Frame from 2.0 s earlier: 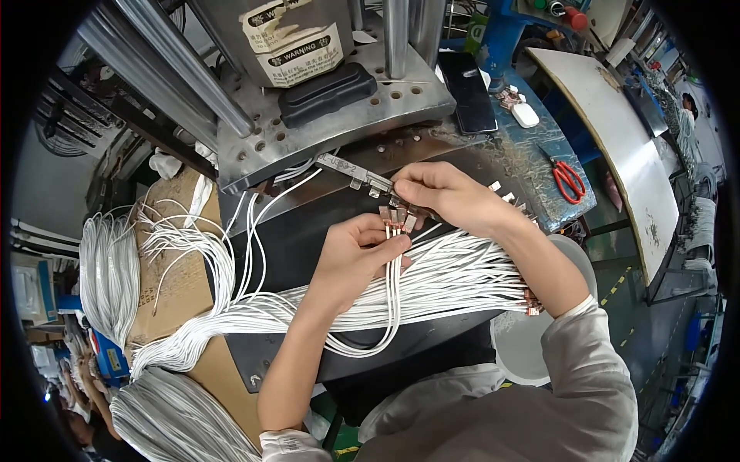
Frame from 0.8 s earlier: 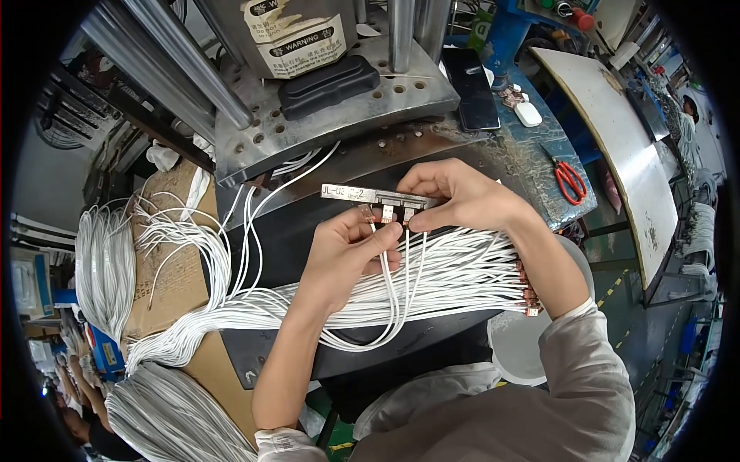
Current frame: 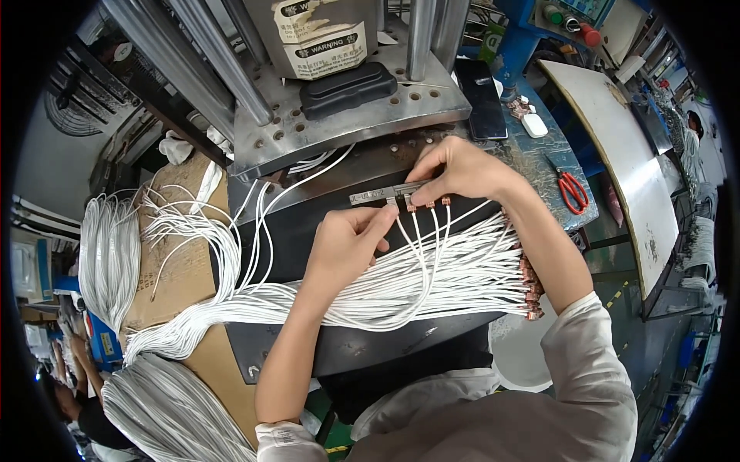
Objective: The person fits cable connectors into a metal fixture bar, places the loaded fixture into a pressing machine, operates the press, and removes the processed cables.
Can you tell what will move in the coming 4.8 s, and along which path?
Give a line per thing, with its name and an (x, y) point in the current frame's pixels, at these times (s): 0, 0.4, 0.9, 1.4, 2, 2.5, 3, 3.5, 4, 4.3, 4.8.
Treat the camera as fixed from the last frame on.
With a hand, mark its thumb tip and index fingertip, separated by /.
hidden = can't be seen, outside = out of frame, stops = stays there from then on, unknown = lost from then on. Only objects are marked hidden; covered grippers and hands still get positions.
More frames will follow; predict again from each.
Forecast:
metal fixture bar: hidden hidden hidden hidden (389, 152) (405, 151) stops
bunch of four white cables: (258, 223) (258, 223) (253, 215) (261, 208) (193, 218) hidden hidden hidden hidden hidden hidden
bunch of four white cables: (424, 289) (426, 273) (426, 268) (426, 268) (426, 268) (419, 228) (352, 220) (354, 225) (349, 230) stops
left hand: (395, 213)/(394, 223) (369, 203)/(365, 215) (381, 168)/(376, 150) (363, 145)/(358, 120) (181, 236)/(165, 222) (460, 264)/(432, 235) (383, 139)/(371, 144) (375, 150)/(357, 139) (345, 387)/(356, 367) (336, 372)/(334, 359) (357, 379)/(360, 366)
right hand: (417, 205)/(411, 186) (399, 206)/(394, 180) (432, 153)/(424, 128) (395, 83)/(397, 71) (426, 145)/(424, 132) (450, 183)/(443, 172) (389, 81)/(386, 66) (385, 96)/(384, 76) (498, 345)/(478, 338) (498, 323)/(482, 311) (504, 367)/(482, 365)

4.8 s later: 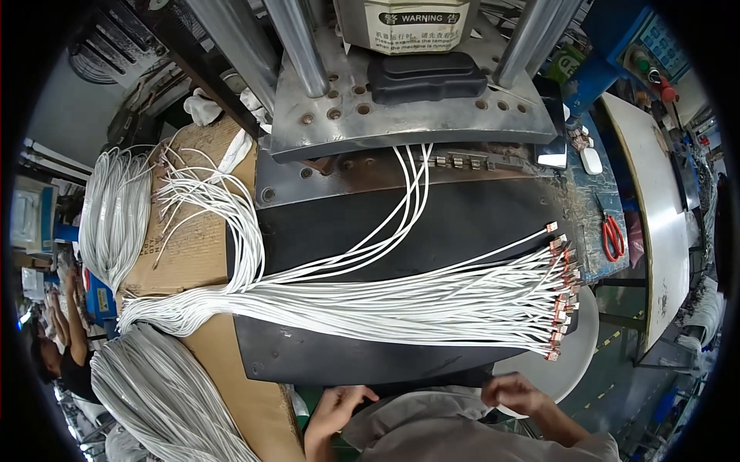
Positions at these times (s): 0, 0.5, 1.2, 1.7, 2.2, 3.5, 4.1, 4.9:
metal fixture bar: (468, 162) (468, 162) (468, 162) (468, 162) (468, 162) (458, 168) (441, 190) (448, 210)
bunch of four white cables: hidden hidden hidden (397, 256) (496, 255) (434, 336) (441, 339) (447, 336)
left hand: (362, 384)/(365, 369) (472, 317)/(474, 280) (355, 330)/(355, 315) (303, 250)/(298, 238) (429, 273)/(424, 262) (456, 247)/(462, 242) (466, 252)/(461, 244) (463, 250)/(459, 247)
right hand: (508, 397)/(487, 390) outside (469, 273)/(477, 259) (467, 314)/(465, 285) (571, 231)/(563, 228) (476, 178)/(485, 152) (464, 205)/(453, 211) (475, 222)/(464, 217)

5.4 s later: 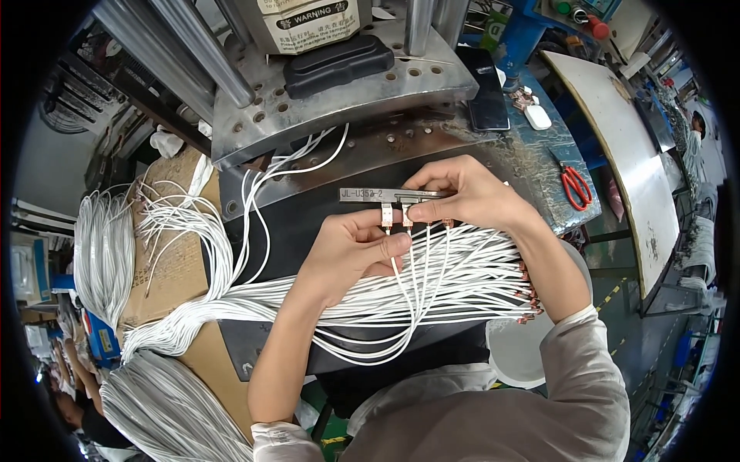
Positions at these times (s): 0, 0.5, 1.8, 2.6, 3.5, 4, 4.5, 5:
metal fixture bar: (393, 195) (407, 182) (407, 182) hidden hidden hidden hidden hidden
bunch of four white cables: (416, 310) (424, 279) (424, 279) (356, 231) (353, 223) (353, 223) (353, 223) (240, 191)
left hand: (407, 236)/(408, 224) (359, 174)/(346, 154) (364, 303)/(340, 273) (378, 138)/(362, 146) (336, 385)/(363, 376) (327, 365)/(331, 351) (388, 393)/(397, 389) (298, 223)/(301, 204)
right hand: (413, 217)/(408, 197) (399, 147)/(387, 125) (484, 190)/(472, 180) (393, 69)/(391, 53) (491, 356)/(468, 351) (494, 314)/(468, 305) (460, 389)/(427, 383) (408, 216)/(405, 206)

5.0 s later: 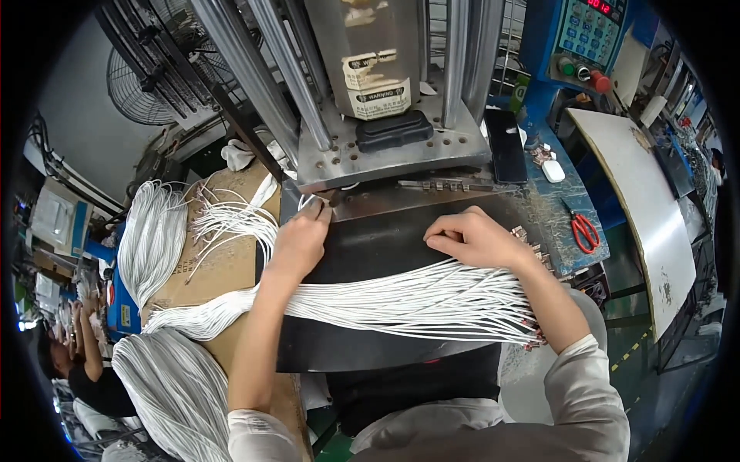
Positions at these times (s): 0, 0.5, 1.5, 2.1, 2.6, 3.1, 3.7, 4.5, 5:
metal fixture bar: (446, 185) (446, 185) (446, 185) (444, 184) (428, 210) (421, 211) (426, 212) (439, 216) (434, 219)
bunch of four white cables: (303, 208) (308, 231) stops
bunch of four white cables: hidden (400, 268) (442, 236) (412, 310) (411, 313) (421, 312) (424, 313) (428, 314) (445, 291)
left hand: (345, 243)/(349, 228) (381, 284)/(377, 273) (378, 250)/(379, 253) (453, 245)/(461, 245) (429, 253)/(432, 250) (435, 249)/(433, 250) (439, 258)/(434, 255) (436, 260)/(437, 257) (424, 247)/(418, 235)
right hand: (434, 246)/(433, 239) (427, 255)/(426, 251) (520, 239)/(515, 229) (450, 203)/(451, 185) (439, 221)/(444, 215) (435, 221)/(430, 232) (442, 221)/(433, 224) (450, 242)/(445, 222) (447, 221)/(437, 201)

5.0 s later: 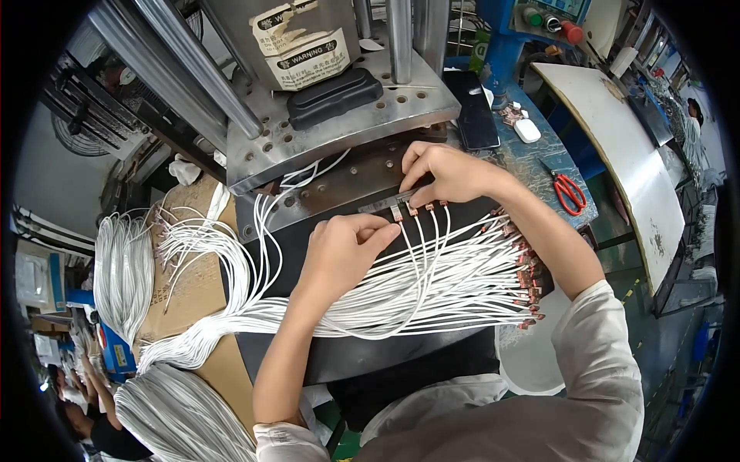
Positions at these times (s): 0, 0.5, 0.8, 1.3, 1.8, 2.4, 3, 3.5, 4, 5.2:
bunch of four white cables: (266, 240) (266, 218) (268, 219) hidden hidden hidden hidden hidden hidden hidden
bunch of four white cables: (424, 280) (426, 275) (426, 275) (426, 275) (410, 232) (358, 235) (272, 248) stops
left hand: (393, 234)/(386, 221) (350, 160)/(348, 138) (367, 191)/(359, 195) (313, 263)/(298, 237) (455, 259)/(431, 237) (367, 153)/(355, 159) (379, 383)/(374, 356) (333, 385)/(334, 373) (342, 383)/(345, 371) outside
right hand: (416, 198)/(401, 178) (380, 100)/(376, 87) (394, 117)/(396, 104) (414, 172)/(414, 164) (435, 204)/(427, 192) (380, 95)/(375, 82) (501, 375)/(456, 363) (500, 329)/(479, 318) (475, 331)/(453, 324) (422, 249)/(420, 234)

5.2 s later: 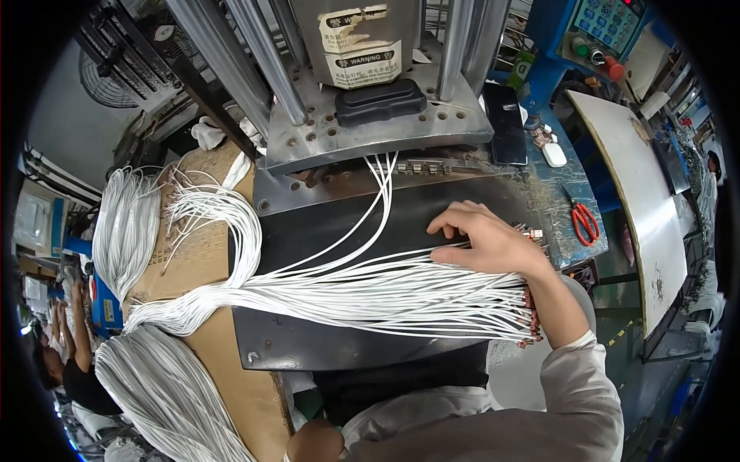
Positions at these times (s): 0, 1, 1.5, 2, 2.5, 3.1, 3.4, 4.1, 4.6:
metal fixture bar: (430, 169) (430, 169) (430, 169) (430, 169) (430, 169) (419, 170) (411, 197) (410, 193) (416, 200)
bunch of four white cables: hidden hidden (381, 273) (384, 221) (468, 237) (392, 316) (396, 315) (400, 317) (403, 320)
left hand: outside (376, 284)/(362, 262) (398, 280)/(391, 268) (355, 234)/(344, 232) (436, 259)/(442, 261) (412, 240)/(417, 239) (411, 246)/(414, 238) (415, 251)/(416, 245) (411, 239)/(410, 245)

